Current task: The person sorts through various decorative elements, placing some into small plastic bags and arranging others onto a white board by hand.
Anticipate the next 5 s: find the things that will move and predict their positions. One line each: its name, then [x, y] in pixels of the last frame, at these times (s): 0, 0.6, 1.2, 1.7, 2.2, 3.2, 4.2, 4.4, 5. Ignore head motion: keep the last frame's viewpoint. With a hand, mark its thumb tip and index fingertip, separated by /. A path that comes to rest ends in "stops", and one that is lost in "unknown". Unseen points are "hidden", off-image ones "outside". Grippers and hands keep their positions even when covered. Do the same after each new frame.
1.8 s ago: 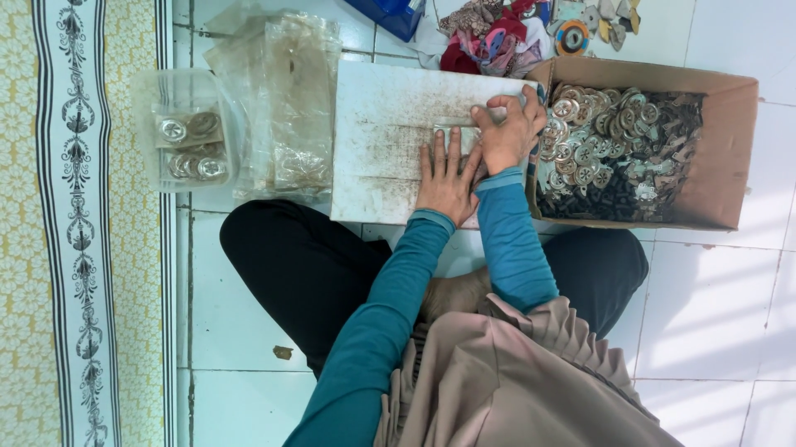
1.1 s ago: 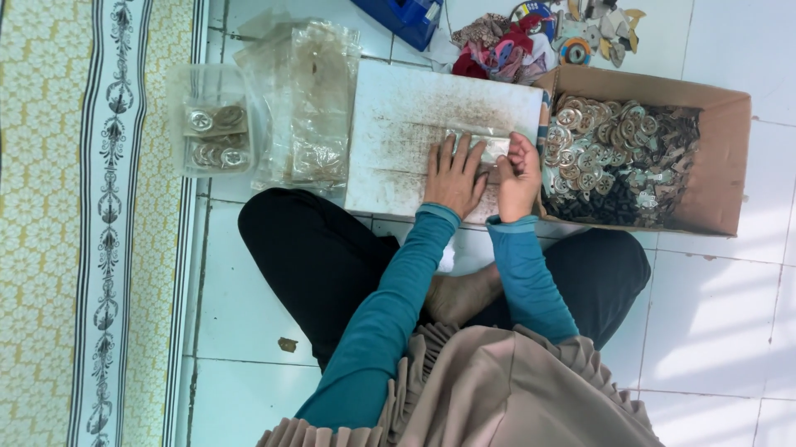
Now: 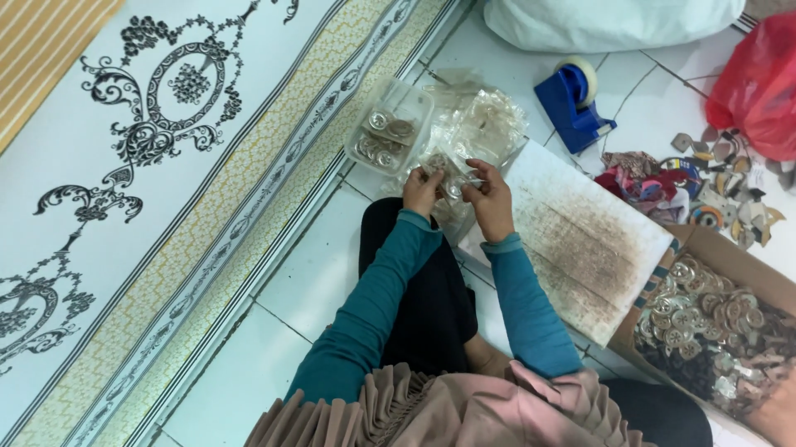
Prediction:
small clear packet of metal ornaments: [448, 178] [395, 119] [406, 112] stops
pink and red cloth rag: [647, 189] [647, 189] [647, 189] [647, 189] [647, 189] [656, 186] [619, 294] [604, 302] [604, 330]
left hand: [448, 166]/[431, 166] [392, 127]/[366, 123] [517, 165]/[523, 145] [686, 276]/[703, 272] [681, 274]/[692, 264] [648, 203]/[649, 180] [605, 299]/[607, 289] [590, 290]/[581, 302] [591, 303]/[591, 306]
right hand: [466, 186]/[471, 160] [428, 135]/[422, 112] [544, 174]/[548, 157] [730, 299]/[738, 288] [742, 317]/[755, 308] [734, 257]/[743, 243] [582, 319]/[594, 291] [566, 333]/[583, 297] [618, 331]/[623, 316]

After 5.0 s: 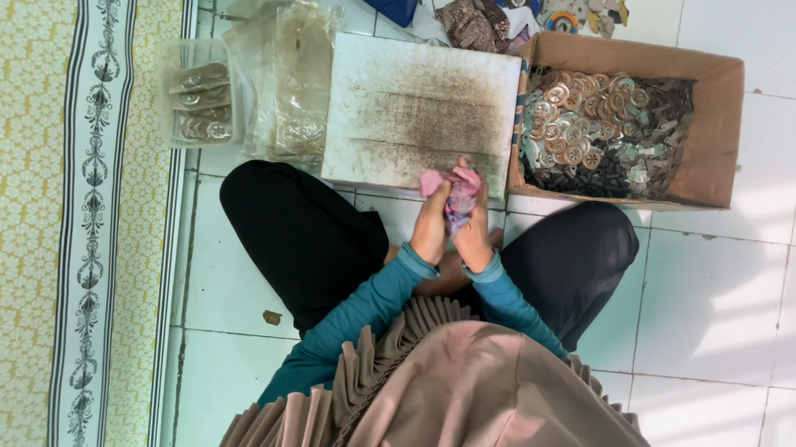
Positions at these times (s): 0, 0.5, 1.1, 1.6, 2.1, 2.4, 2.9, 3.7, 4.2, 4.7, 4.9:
pink and red cloth rag: [456, 192] [550, 188] [512, 205] [425, 225] [421, 235] [476, 182] [432, 186] [410, 195] [413, 185] [486, 186] [488, 170]
left hand: [439, 173]/[451, 175] [440, 184]/[498, 184] [468, 187]/[527, 202] [410, 168]/[455, 155] [405, 160]/[450, 146] [432, 163]/[460, 151] [404, 167]/[421, 166] [426, 174]/[438, 177] [408, 168]/[422, 167] [492, 199]/[489, 181] [512, 188]/[501, 163]
right hand: [467, 187]/[464, 170] [564, 176]/[561, 161] [520, 178]/[509, 196] [423, 230]/[419, 203] [433, 228]/[411, 191] [471, 174]/[478, 149] [423, 232]/[407, 212] [427, 238]/[416, 204] [449, 220]/[430, 204] [503, 161]/[484, 182] [512, 146]/[494, 168]

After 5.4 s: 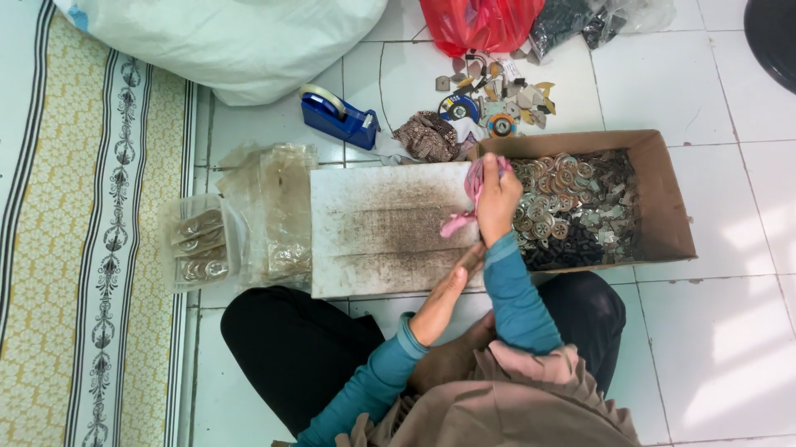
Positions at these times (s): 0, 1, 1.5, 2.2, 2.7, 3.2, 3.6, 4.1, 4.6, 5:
pink and red cloth rag: [479, 186] [424, 131] stops
round metal ornament: hidden hidden hidden hidden [519, 178] [504, 180] [399, 192] [384, 195] stops
left hand: [462, 266]/[478, 241] [491, 188]/[500, 181] [494, 180]/[492, 157] [495, 174]/[490, 155] [510, 175]/[516, 162] [498, 177]/[502, 163] [389, 191]/[390, 180] [378, 189]/[379, 175] [505, 177]/[516, 161] [493, 189]/[492, 168]
right hand: [481, 158]/[475, 188] [543, 162]/[538, 155] [520, 171]/[520, 158] [513, 168]/[519, 160] [532, 174]/[532, 166] [515, 175]/[516, 170] [407, 187]/[414, 184] [395, 189]/[405, 183] [523, 165]/[531, 158] [512, 175]/[520, 165]

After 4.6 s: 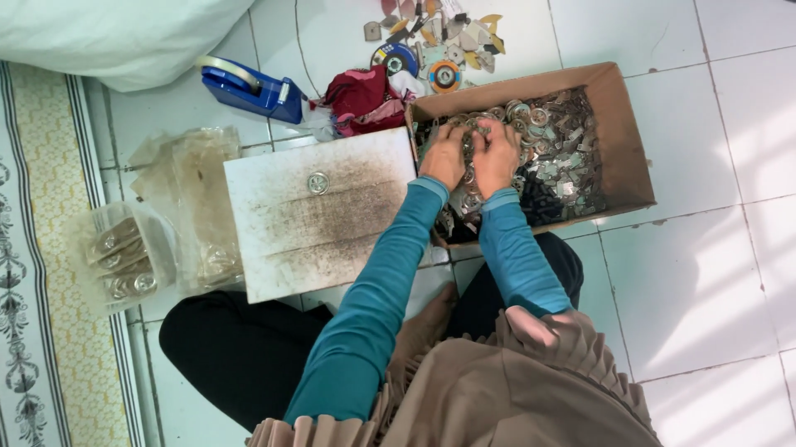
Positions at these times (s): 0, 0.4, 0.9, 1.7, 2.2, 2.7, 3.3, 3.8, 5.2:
round metal ornament: hidden hidden [464, 136] [335, 199] [320, 201] stops
round metal ornament: hidden hidden hidden hidden hidden hidden hidden [472, 153] [319, 217]
left hand: [456, 147]/[466, 127] [449, 159]/[446, 134] [462, 139]/[458, 128] [332, 208]/[323, 204] [314, 210]/[303, 207] [432, 157]/[438, 148] [447, 181]/[445, 167] [453, 172]/[455, 142] [311, 226]/[300, 219]
right hand: [473, 133]/[479, 125] [467, 141]/[473, 129] [469, 136]/[473, 129] [340, 199]/[343, 188] [320, 203]/[323, 194] [443, 149]/[443, 142] [465, 164]/[470, 146] [473, 160]/[476, 157] [319, 217]/[320, 208]

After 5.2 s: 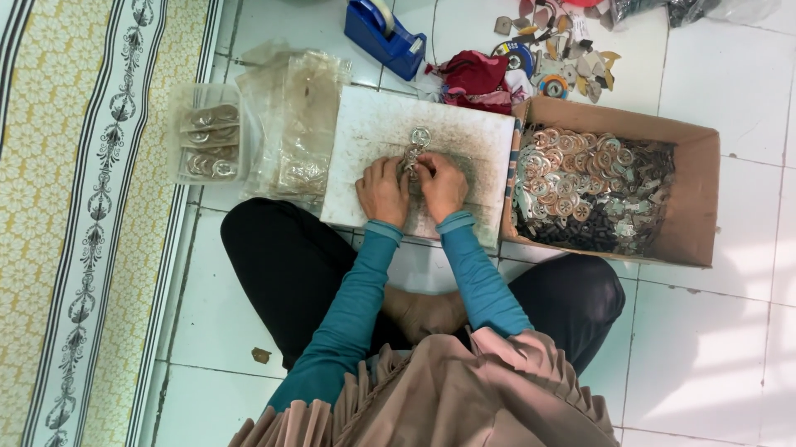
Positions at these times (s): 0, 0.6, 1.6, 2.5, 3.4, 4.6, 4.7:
round metal ornament: hidden hidden [548, 172] [410, 185] stops
left hand: [406, 172]/[400, 161] [525, 161]/[534, 148] [540, 173]/[546, 160] [409, 193]/[403, 179] [505, 171]/[513, 159] [536, 172]/[536, 163] [551, 165]/[548, 160]
right hand: [417, 166]/[421, 158] [534, 152]/[542, 146] [558, 168]/[565, 166] [413, 185]/[422, 176] [505, 166]/[509, 160] [550, 171]/[555, 166] [559, 166]/[567, 161]

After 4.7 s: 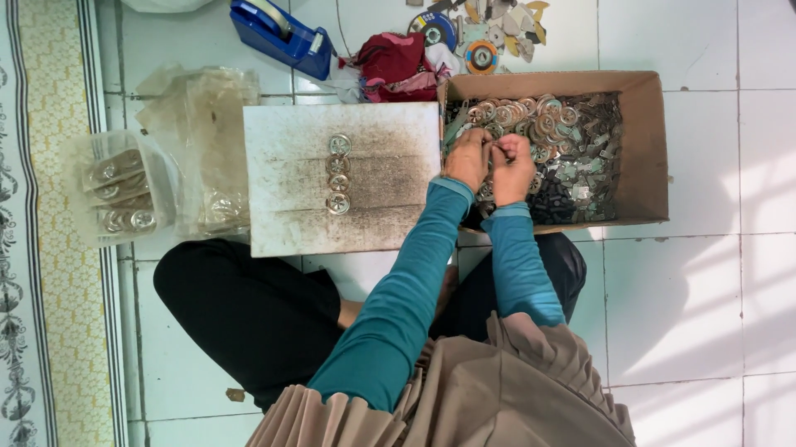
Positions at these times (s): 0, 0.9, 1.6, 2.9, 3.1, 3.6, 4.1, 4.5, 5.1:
round metal ornament: [491, 145] [344, 127] [340, 128] [331, 126] stops
round metal ornament: hidden hidden hidden [502, 147] [475, 129] [361, 129] [357, 124] stops
left hand: [490, 145]/[487, 139] [328, 127]/[327, 127] [328, 117]/[323, 111] [492, 145]/[502, 134] [464, 135]/[467, 112] [342, 141]/[343, 124] [346, 138]/[345, 119] [468, 142]/[480, 127] [458, 175]/[458, 163]
right hand: [495, 146]/[502, 140] [342, 130]/[342, 118] [360, 112]/[365, 104] [504, 148]/[512, 144] [479, 131]/[488, 126] [363, 124]/[365, 118] [359, 119]/[368, 116] [489, 119]/[492, 115] [478, 166]/[482, 151]

